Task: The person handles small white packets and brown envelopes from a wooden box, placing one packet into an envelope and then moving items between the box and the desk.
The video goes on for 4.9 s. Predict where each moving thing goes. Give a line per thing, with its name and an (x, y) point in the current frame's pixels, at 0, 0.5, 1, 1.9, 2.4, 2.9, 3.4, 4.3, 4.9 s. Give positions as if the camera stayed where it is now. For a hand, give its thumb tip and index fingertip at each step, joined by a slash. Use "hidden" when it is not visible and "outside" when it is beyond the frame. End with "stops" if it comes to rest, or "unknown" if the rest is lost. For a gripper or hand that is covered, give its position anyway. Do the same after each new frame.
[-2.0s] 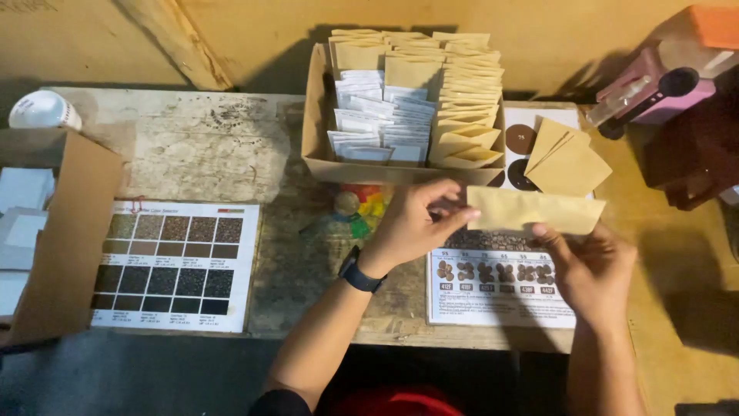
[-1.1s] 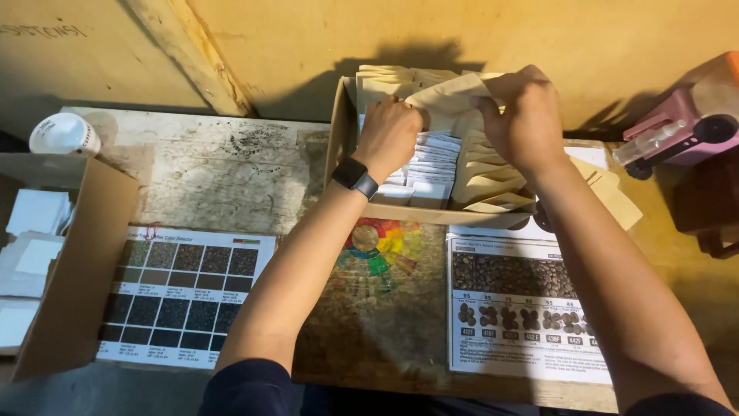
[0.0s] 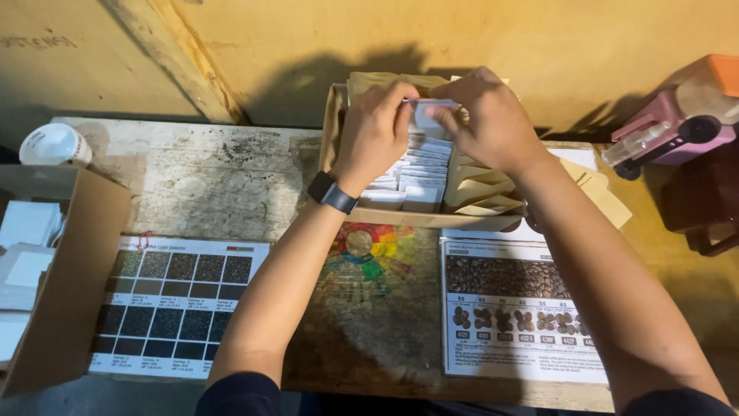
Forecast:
small white packet: (433, 113) (513, 192) (522, 266) (501, 281) (504, 279) (506, 282) (504, 266) (511, 267) (522, 288)
left hand: (408, 103)/(412, 104) (508, 227)/(498, 211) (501, 266)/(498, 243) (496, 265)/(497, 261) (497, 270)/(489, 273) (502, 272)/(500, 260) (499, 270)/(489, 273) (494, 273)/(489, 272) (509, 291)/(502, 276)
right hand: (425, 113)/(429, 97) (510, 211)/(520, 195) (513, 290)/(514, 280) (503, 272)/(504, 266) (510, 267)/(505, 272) (505, 270)/(502, 271) (509, 265)/(508, 268) (509, 270)/(513, 264) (523, 283)/(521, 286)

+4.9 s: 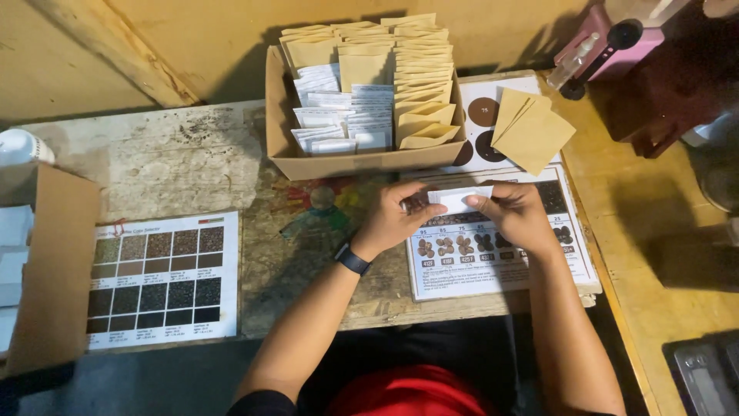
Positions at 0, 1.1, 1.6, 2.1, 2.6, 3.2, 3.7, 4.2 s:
small white packet: (460, 199) (474, 234) (509, 226) stops
brown paper envelope: (535, 136) (535, 136) (535, 136) (543, 136) (537, 136) (508, 191) (499, 219) (485, 212)
left hand: (450, 206)/(444, 194) (456, 229)/(455, 214) (420, 184)/(423, 175) (467, 219)/(472, 214) (459, 217)/(465, 214) (459, 219)/(464, 189) (455, 216)/(456, 213) (447, 204)/(444, 199)
right hand: (469, 200)/(468, 204) (477, 235)/(479, 229) (513, 230)/(534, 211) (523, 163)/(536, 152) (528, 148)/(529, 156) (544, 203)/(535, 215) (539, 228)/(534, 224) (515, 237)/(529, 221)

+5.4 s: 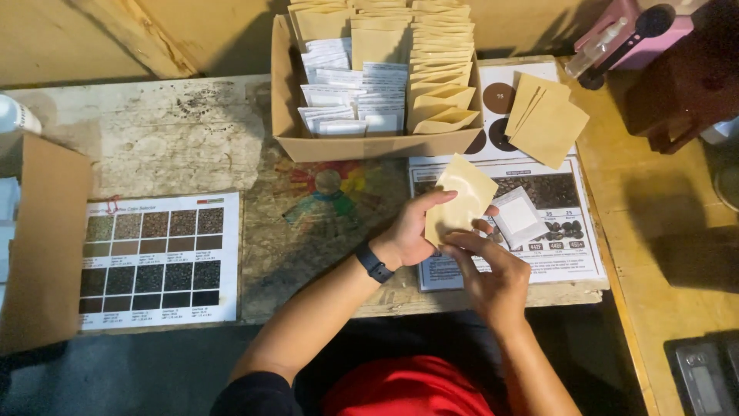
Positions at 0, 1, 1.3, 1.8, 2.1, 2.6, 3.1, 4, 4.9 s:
brown paper envelope: (460, 202) (443, 201) (436, 205) (437, 206) (434, 207) (436, 210) (470, 214) (438, 205) (436, 210)
left hand: (459, 186)/(487, 197) (452, 191)/(467, 178) (435, 192)/(442, 153) (432, 194)/(457, 167) (436, 198)/(446, 157) (444, 213)/(426, 141) (430, 182)/(428, 153) (443, 195)/(458, 152) (429, 186)/(454, 147)
right hand: (444, 243)/(446, 239) (442, 251)/(447, 241) (454, 247)/(454, 253) (451, 246)/(452, 246) (460, 248)/(456, 270) (477, 240)/(457, 226) (487, 247)/(484, 262) (454, 250)/(449, 259) (445, 258)/(442, 264)

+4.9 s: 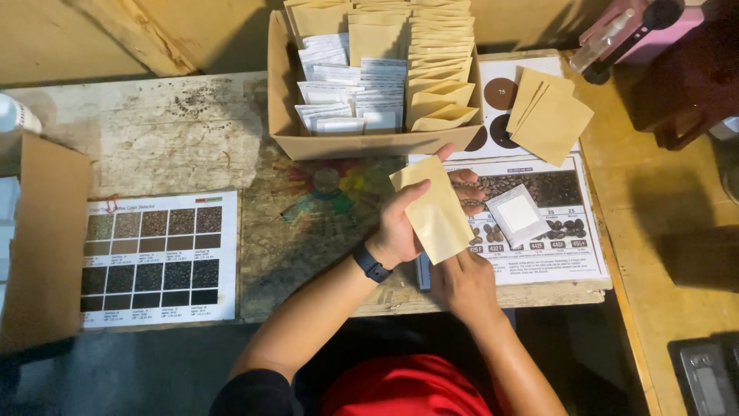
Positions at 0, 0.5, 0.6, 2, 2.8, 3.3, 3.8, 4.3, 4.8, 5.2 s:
small white packet: (517, 215) (517, 215) (517, 215) (515, 213) (479, 265) (464, 253) (466, 251) (466, 248) (462, 253) (474, 245)
brown paper envelope: (432, 209) (433, 210) (433, 209) (420, 200) (412, 196) (414, 196) (418, 197) (418, 196) (423, 200) (433, 195)
left hand: (426, 186)/(451, 145) (426, 183)/(452, 144) (427, 184)/(452, 146) (411, 172)/(427, 144) (403, 172)/(420, 130) (403, 174)/(425, 129) (408, 179)/(429, 133) (405, 175)/(431, 136) (421, 187)/(442, 142) (435, 198)/(454, 149)
right hand: (443, 257)/(439, 264) (439, 258)/(440, 262) (436, 256)/(440, 262) (509, 230)/(553, 212) (490, 266)/(494, 239) (475, 255)/(491, 233) (477, 253)/(497, 234) (476, 251)/(499, 234) (450, 248)/(462, 236) (462, 239)/(478, 234)

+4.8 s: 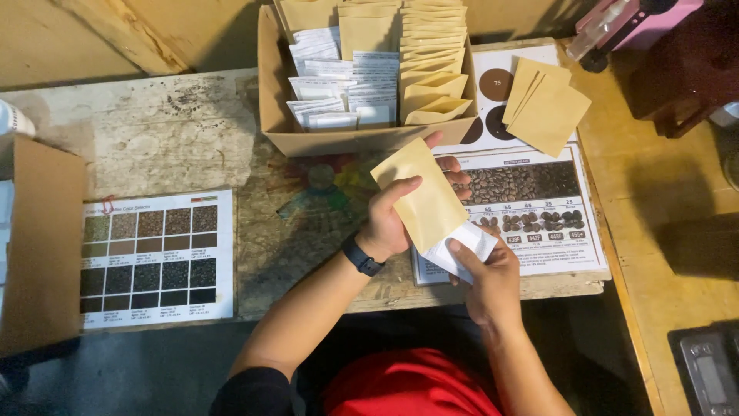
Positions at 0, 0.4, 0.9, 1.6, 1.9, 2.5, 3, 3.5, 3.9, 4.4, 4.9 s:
small white packet: (460, 247) (472, 239) (478, 235) (511, 221) (522, 218) (524, 217) (527, 216) (532, 215) (533, 215) (485, 237) (446, 247)
brown paper envelope: (419, 194) (429, 189) (441, 180) (455, 175) (458, 175) (461, 177) (471, 169) (470, 174) (474, 175) (445, 181) (420, 182)
left hand: (416, 181)/(437, 135) (431, 192)/(450, 141) (452, 184)/(485, 170) (476, 200)/(466, 181) (477, 204)/(482, 196) (477, 211)/(483, 202) (473, 206)/(472, 222) (476, 208)/(477, 221) (481, 215)/(480, 225) (456, 208)/(471, 188) (436, 207)/(467, 147)
right hand: (448, 242)/(460, 230) (460, 233)/(476, 227) (466, 229)/(481, 224) (492, 215)/(509, 220) (504, 212)/(520, 217) (498, 215)/(519, 211) (489, 214)/(507, 200) (491, 216)/(510, 201) (496, 209)/(508, 193) (471, 234)/(474, 224) (444, 239)/(437, 258)

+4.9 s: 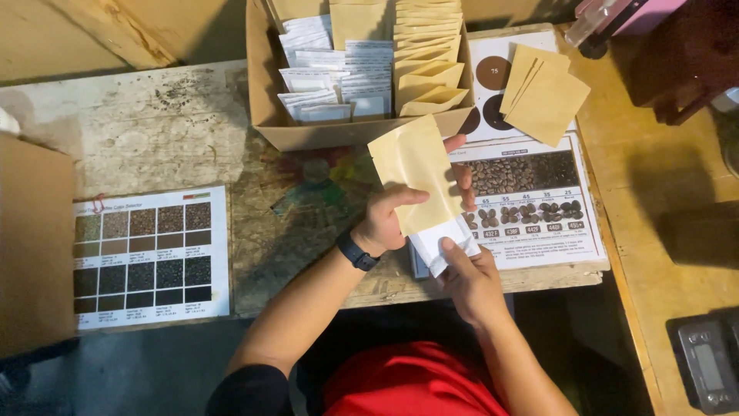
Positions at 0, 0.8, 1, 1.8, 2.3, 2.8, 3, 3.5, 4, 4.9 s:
brown paper envelope: (416, 176) (422, 187) (432, 188) (439, 191) (435, 180) (413, 184) (417, 188) (419, 189) (419, 189) (427, 198)
left hand: (433, 201)/(463, 139) (431, 205)/(461, 139) (437, 218)/(478, 152) (444, 226)/(482, 160) (445, 231)/(482, 163) (417, 191)/(447, 124) (417, 200)/(454, 132) (422, 210)/(460, 138) (423, 208)/(459, 136) (434, 225)/(470, 145)
right hand: (441, 233)/(434, 253) (440, 250)/(434, 267) (442, 245)/(433, 256) (448, 233)/(446, 239) (455, 232)/(453, 238) (440, 238)/(436, 227) (435, 242)/(431, 232) (441, 237)/(437, 224) (444, 238)/(439, 224) (450, 236)/(443, 233)

